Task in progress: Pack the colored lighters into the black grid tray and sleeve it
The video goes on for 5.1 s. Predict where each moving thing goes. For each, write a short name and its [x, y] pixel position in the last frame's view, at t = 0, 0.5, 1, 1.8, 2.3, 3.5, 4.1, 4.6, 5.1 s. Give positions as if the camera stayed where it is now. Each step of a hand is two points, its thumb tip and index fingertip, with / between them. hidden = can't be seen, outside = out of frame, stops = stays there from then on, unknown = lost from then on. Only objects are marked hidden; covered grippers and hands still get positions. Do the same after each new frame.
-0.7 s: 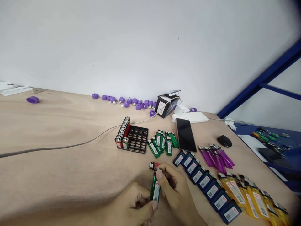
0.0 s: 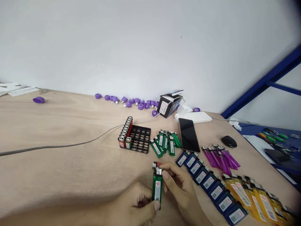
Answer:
green lighter: [158, 189] [156, 189] [157, 150] [131, 139] stops
green lighter: hidden hidden hidden hidden hidden [174, 144] [149, 167] [138, 165] [137, 162]
green lighter: hidden hidden hidden hidden hidden [171, 144] [145, 164] [134, 162] [133, 159]
left hand: [167, 202]/[150, 218] [164, 204]/[143, 214] [145, 183]/[144, 184] [127, 156]/[130, 140] [128, 155]/[130, 135] [130, 162]/[137, 152] [140, 175]/[144, 166] [141, 169]/[144, 173] [140, 166]/[145, 162]
right hand: [162, 170]/[157, 177] [160, 171]/[159, 178] [158, 141]/[159, 148] [132, 135]/[131, 140] [136, 141]/[132, 145] [170, 144]/[168, 132] [150, 164]/[142, 151] [136, 154]/[143, 155] [143, 156]/[140, 155]

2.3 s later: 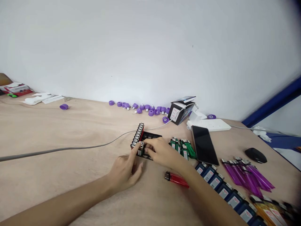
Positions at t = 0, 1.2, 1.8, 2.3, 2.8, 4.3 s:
green lighter: hidden [188, 153] [163, 177] [151, 174] [150, 170] [147, 174]
green lighter: hidden [184, 154] [158, 174] [147, 171] [145, 167] [148, 180]
left hand: [140, 162]/[142, 142] [143, 170]/[149, 160] [154, 185]/[157, 175] [154, 179]/[157, 183] [153, 176]/[157, 171] [155, 185]/[151, 187]
right hand: [148, 148]/[144, 153] [183, 153]/[180, 140] [164, 174]/[155, 159] [149, 162]/[155, 163] [156, 165]/[153, 164] [148, 170]/[147, 166]

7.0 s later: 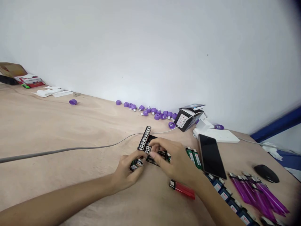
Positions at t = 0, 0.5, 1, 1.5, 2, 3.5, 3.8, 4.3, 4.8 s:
green lighter: [136, 165] [145, 168] [145, 162] [154, 142] [151, 145] stops
left hand: [141, 163]/[147, 157] [150, 171]/[150, 182] [147, 167]/[150, 174] [146, 160]/[151, 141] [145, 160]/[151, 143] [145, 174]/[154, 160] [161, 196]/[174, 191] [168, 201]/[178, 201] [167, 200]/[170, 208]
right hand: [151, 152]/[147, 145] [147, 153]/[146, 161] [152, 151]/[146, 147] [159, 138]/[157, 135] [155, 142]/[150, 137] [194, 143]/[191, 140] [191, 161]/[195, 161] [178, 157]/[182, 151] [179, 157]/[183, 152]

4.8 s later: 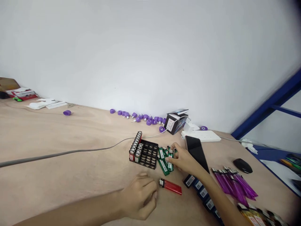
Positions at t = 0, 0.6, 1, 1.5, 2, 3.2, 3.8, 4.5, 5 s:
green lighter: [170, 160] [154, 174] [154, 174] [155, 176] [155, 176] [151, 176] [150, 140] [141, 145] [142, 145]
left hand: [155, 195]/[156, 200] [159, 179]/[154, 202] [159, 179]/[151, 204] [159, 180]/[152, 203] [159, 180]/[152, 203] [158, 181]/[156, 193] [142, 143]/[143, 137] [140, 140]/[138, 129] [140, 141]/[139, 130]
right hand: [167, 157]/[171, 152] [155, 163]/[151, 168] [154, 164]/[151, 169] [157, 168]/[151, 170] [159, 169]/[152, 171] [152, 170]/[155, 171] [154, 137]/[155, 134] [144, 143]/[140, 141] [146, 143]/[136, 138]

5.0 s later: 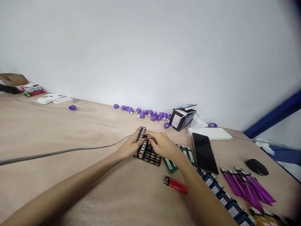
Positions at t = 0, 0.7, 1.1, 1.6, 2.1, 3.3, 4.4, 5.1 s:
green lighter: hidden [165, 149] [165, 149] [165, 147] [157, 151] [163, 172] [148, 141] [147, 139]
left hand: [144, 138]/[142, 126] [146, 135]/[143, 124] [143, 132]/[140, 123] [142, 132]/[142, 126] [158, 157]/[151, 168] [169, 175]/[156, 204] [144, 139]/[143, 128] [145, 138]/[145, 131]
right hand: [150, 140]/[140, 134] [163, 133]/[156, 127] [171, 140]/[169, 135] [166, 150]/[165, 135] [155, 146]/[153, 133] [166, 152]/[159, 148] [151, 136]/[147, 135] [153, 139]/[143, 134]

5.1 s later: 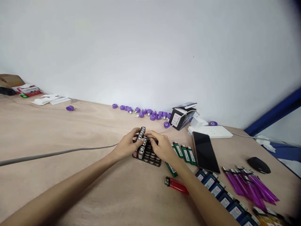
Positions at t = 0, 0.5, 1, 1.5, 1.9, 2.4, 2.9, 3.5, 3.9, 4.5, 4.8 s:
pair of green lighters: [172, 169] [172, 169] [172, 169] [172, 166] [170, 164] [167, 178] [157, 172] [158, 172] [159, 172] [160, 173] [160, 179]
left hand: [144, 139]/[144, 130] [145, 138]/[145, 135] [144, 140]/[142, 130] outside outside [173, 196]/[167, 190] [168, 185]/[163, 196] [165, 180]/[164, 195] [165, 181]/[164, 195] [165, 184]/[163, 198] [171, 191]/[164, 206]
right hand: [152, 139]/[142, 134] [159, 133]/[152, 132] [192, 121]/[187, 119] [173, 166]/[174, 155] [174, 168]/[169, 154] [166, 181]/[163, 162] [152, 169]/[154, 165] [156, 163]/[170, 173] [163, 169]/[163, 174] [162, 171]/[159, 168] [156, 168]/[157, 172]

